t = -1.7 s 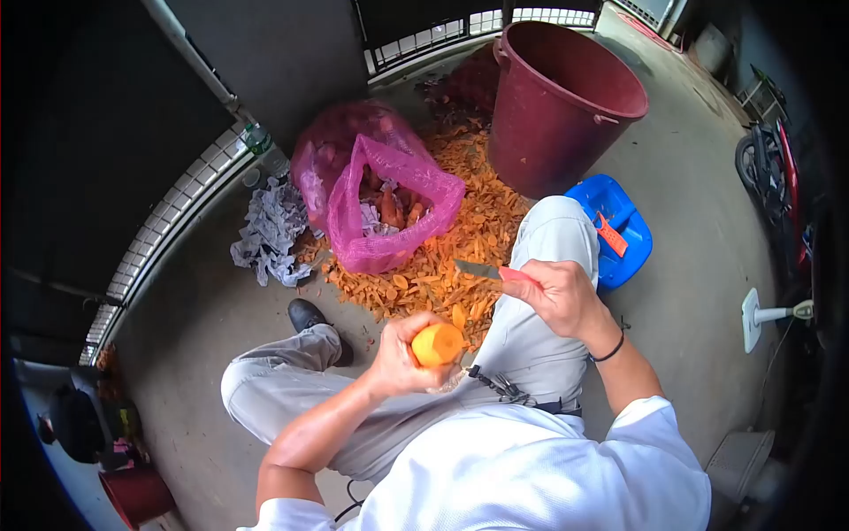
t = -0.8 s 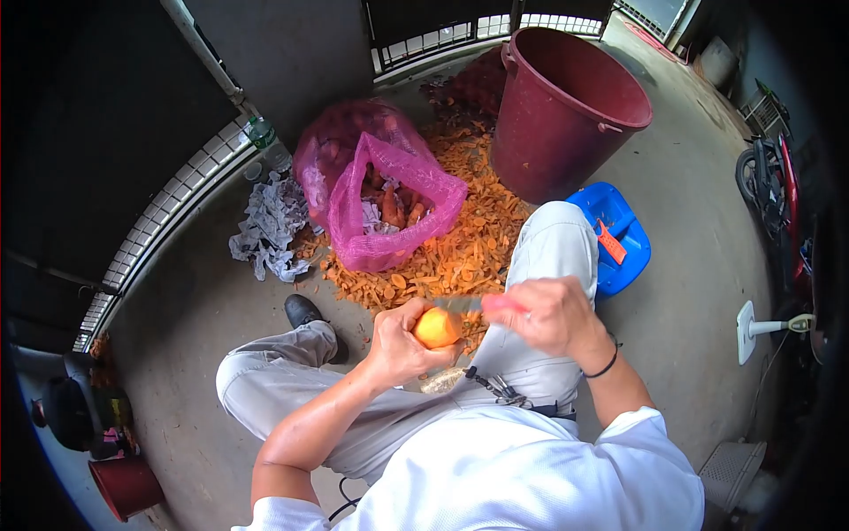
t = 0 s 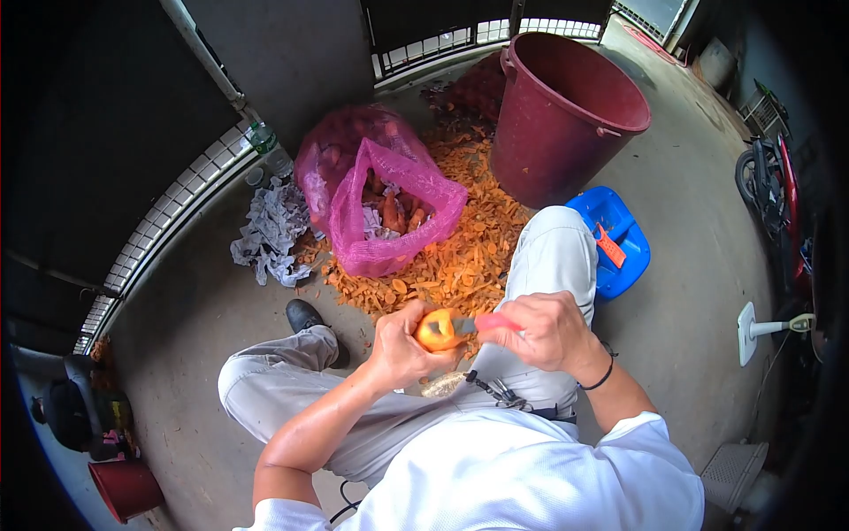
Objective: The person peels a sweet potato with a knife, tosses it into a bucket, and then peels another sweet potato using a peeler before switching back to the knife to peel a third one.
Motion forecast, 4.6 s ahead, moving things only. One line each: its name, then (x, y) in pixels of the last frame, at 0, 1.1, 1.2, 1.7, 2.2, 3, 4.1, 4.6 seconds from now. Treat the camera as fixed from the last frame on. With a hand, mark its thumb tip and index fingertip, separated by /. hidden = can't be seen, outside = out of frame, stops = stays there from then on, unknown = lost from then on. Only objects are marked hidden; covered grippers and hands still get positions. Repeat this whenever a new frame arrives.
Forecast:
short peeled orange sweet potato: (440, 331) (433, 327) (434, 325) (419, 319) (409, 303) (419, 310) (422, 333) (400, 301)
red-handled knife: (478, 324) (483, 318) (473, 334) (495, 295) (453, 320) (449, 325) (495, 266) (505, 271)
left hand: (463, 351)/(444, 321) (441, 341)/(427, 309) (439, 340)/(427, 308) (449, 348)/(428, 298) (428, 335)/(410, 295) (434, 341)/(418, 299) (434, 374)/(445, 336) (376, 270)/(410, 285)
right hand: (486, 341)/(511, 329) (494, 328)/(510, 313) (487, 345)/(502, 328) (495, 316)/(508, 301) (463, 337)/(486, 321) (461, 340)/(495, 325) (496, 293)/(520, 284) (500, 288)/(497, 283)

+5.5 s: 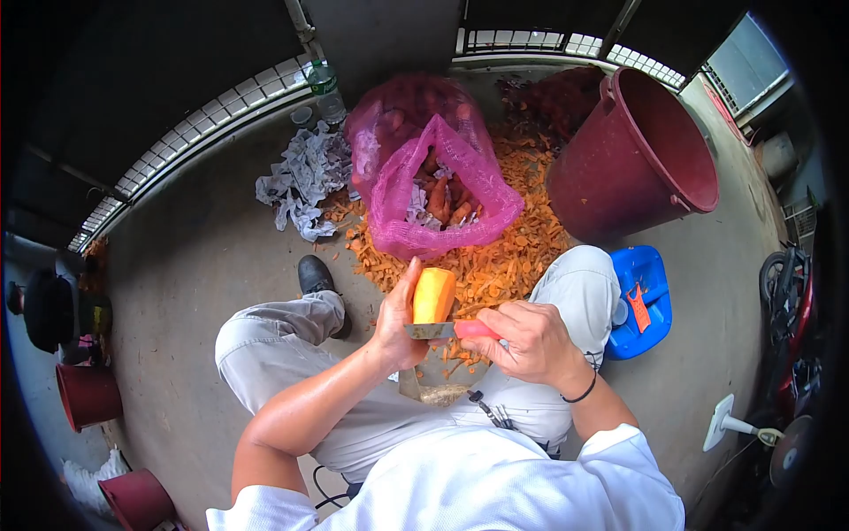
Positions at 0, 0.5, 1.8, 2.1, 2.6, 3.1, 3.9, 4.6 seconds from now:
short peeled orange sweet potato: (432, 297) (428, 311) (430, 323) (431, 321) (430, 326) (430, 334) (429, 331) (449, 326)
red-handled knife: (455, 329) (459, 337) (454, 344) (449, 356) (449, 355) (494, 315) (503, 296) (554, 250)
left hand: (405, 259)/(442, 280) (412, 270)/(447, 294) (410, 279)/(443, 303) (408, 279)/(442, 305) (408, 281)/(444, 305) (412, 283)/(452, 308) (411, 281)/(451, 307) (416, 298)/(452, 276)
right hand: (470, 348)/(487, 322) (474, 351)/(494, 332) (468, 363)/(490, 352) (465, 375)/(490, 361) (464, 376)/(492, 358) (501, 336)/(517, 323) (502, 325)/(522, 311) (554, 266)/(552, 266)

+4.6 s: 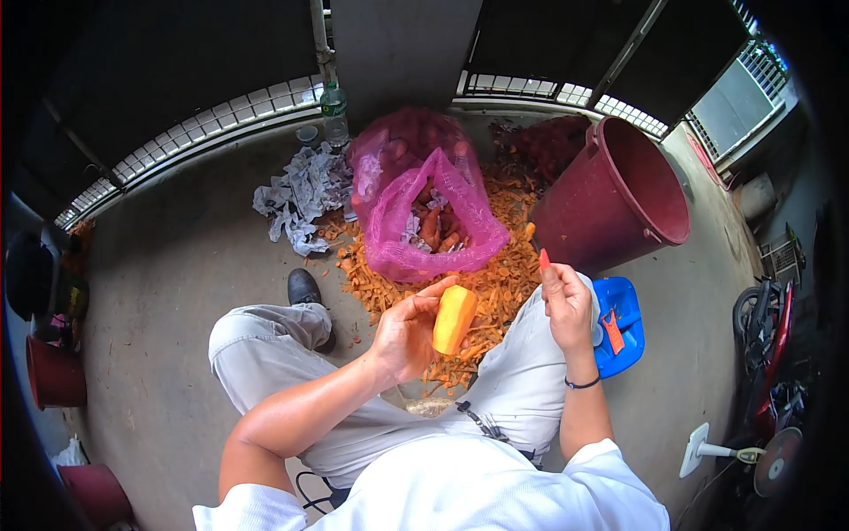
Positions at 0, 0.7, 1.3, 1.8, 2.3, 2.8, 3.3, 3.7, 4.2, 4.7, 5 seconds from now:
red-handled knife: (544, 260) (467, 341) (470, 344) (528, 282) (487, 341) (477, 337) (467, 359) (479, 343) (536, 287) (473, 340) (481, 336)
right hand: (544, 272)/(542, 275) (477, 356)/(495, 337) (481, 363)/(504, 349) (530, 299)/(542, 294) (495, 351)/(509, 340) (488, 350)/(513, 345) (481, 372)/(509, 363) (491, 359)/(518, 349) (537, 305)/(550, 306) (482, 357)/(507, 348) (489, 354)/(519, 347)

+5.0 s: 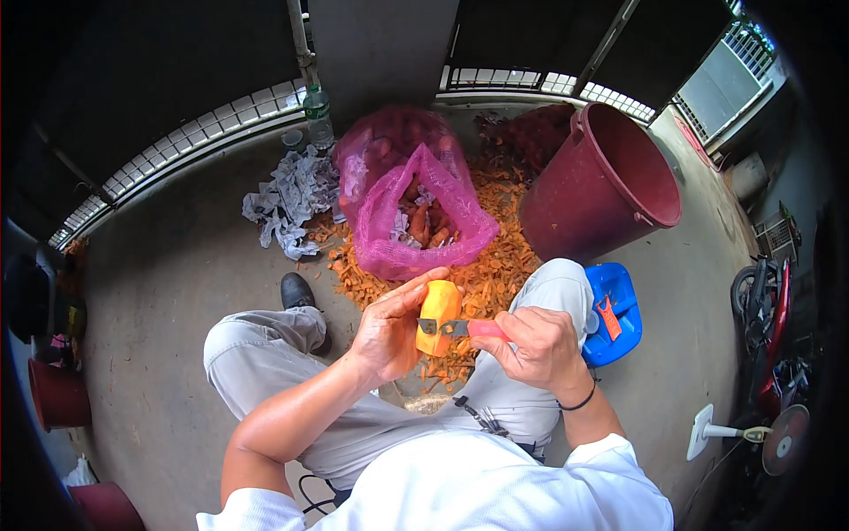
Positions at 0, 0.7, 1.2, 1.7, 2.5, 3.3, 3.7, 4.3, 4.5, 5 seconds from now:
short peeled orange sweet potato: (438, 316) (441, 324) (430, 323) (460, 316) (667, 192) hidden hidden hidden hidden hidden
red-handled knife: (468, 328) (472, 330) (523, 276) (484, 304) (668, 244) (648, 329) (623, 293) (624, 301) stops
orange Y-shaped peeler: (608, 316) (608, 316) (608, 316) (608, 316) (608, 316) (608, 316) (608, 316) (608, 319) (615, 310) (591, 303)
pink plastic bag of sweet potatoes: (411, 192) (411, 192) (411, 192) (411, 192) (411, 192) (411, 192) (411, 192) (411, 192) (411, 192) (426, 181)
left hand: (418, 287)/(442, 271) (426, 290)/(445, 274) (419, 283)/(445, 283) (453, 286)/(450, 265) (479, 264)/(479, 262) (617, 277)/(628, 255) (442, 233)/(436, 231) (430, 222)/(427, 220) (422, 220)/(420, 217) (449, 142)/(447, 148)
right hand: (478, 346)/(508, 337) (486, 346)/(503, 332) (529, 291)/(543, 298) (467, 315)/(470, 285) (677, 227)/(668, 228) (671, 348)/(675, 339) (636, 305)/(643, 297) (615, 308)/(620, 306) (621, 296)/(621, 294) (596, 286)/(596, 284)

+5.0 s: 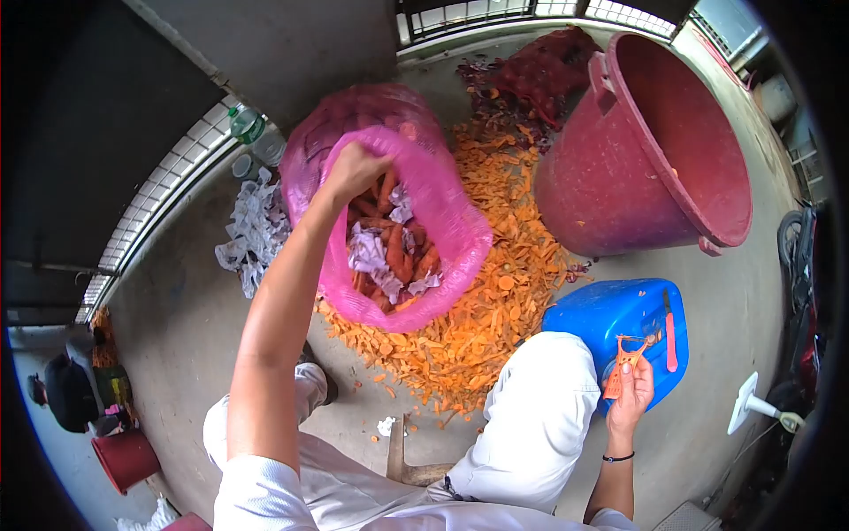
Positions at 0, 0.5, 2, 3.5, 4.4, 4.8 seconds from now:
orange Y-shaped peeler: (624, 364) (622, 353) (538, 425) (369, 476) (390, 487) (510, 330)
long tapered orange sweet potato: hidden hidden (240, 445) (327, 459) (359, 492) (346, 522)
pink plastic bag of sweet potatoes: (382, 210) (383, 211) (351, 263) stops
left hand: (390, 159)/(390, 166) (398, 212)/(397, 200) (209, 444)/(240, 421) (309, 453)/(326, 443) (334, 490)/(368, 472) (319, 514)/(357, 508)
right hand: (629, 364)/(631, 352) (615, 361)/(620, 349) outside/(530, 505) outside outside (512, 371)/(518, 360)

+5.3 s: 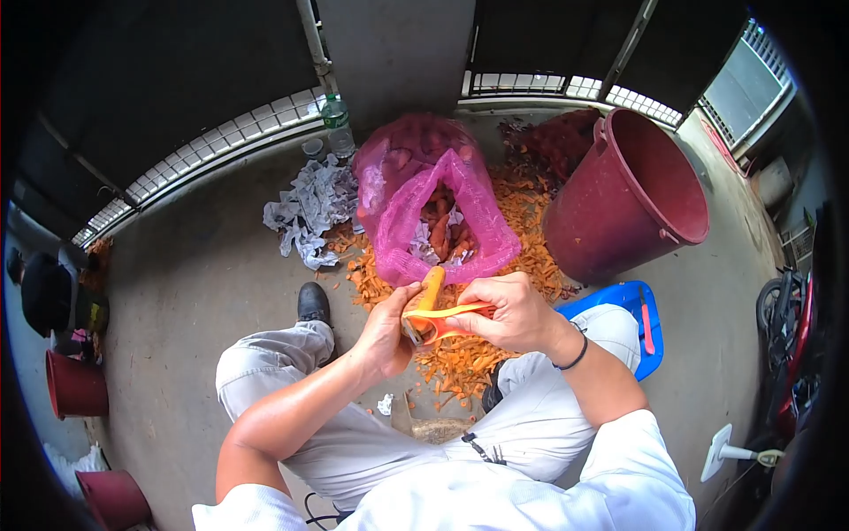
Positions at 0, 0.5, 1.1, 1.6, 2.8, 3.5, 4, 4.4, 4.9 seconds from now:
orange Y-shaped peeler: (442, 323) (458, 333) (462, 321) (492, 282) (478, 299) (541, 231) (450, 326) (524, 236) (447, 329)
long tapered orange sweet potato: (424, 303) (437, 306) (431, 306) (432, 322) (433, 312) (429, 316) (436, 309) stops
left hand: (412, 284)/(432, 287) (425, 292)/(446, 296) (419, 293)/(440, 302) (418, 300)/(443, 308) (419, 300)/(437, 309) (413, 294)/(435, 311) (419, 291)/(440, 302) stops
right hand: (455, 320)/(464, 310) (473, 329)/(481, 319) (475, 321)/(477, 311) (507, 281)/(509, 275) (486, 302)/(495, 299) (542, 234)/(548, 231) (463, 320)/(472, 312) (531, 235)/(536, 236) (458, 328)/(468, 317)

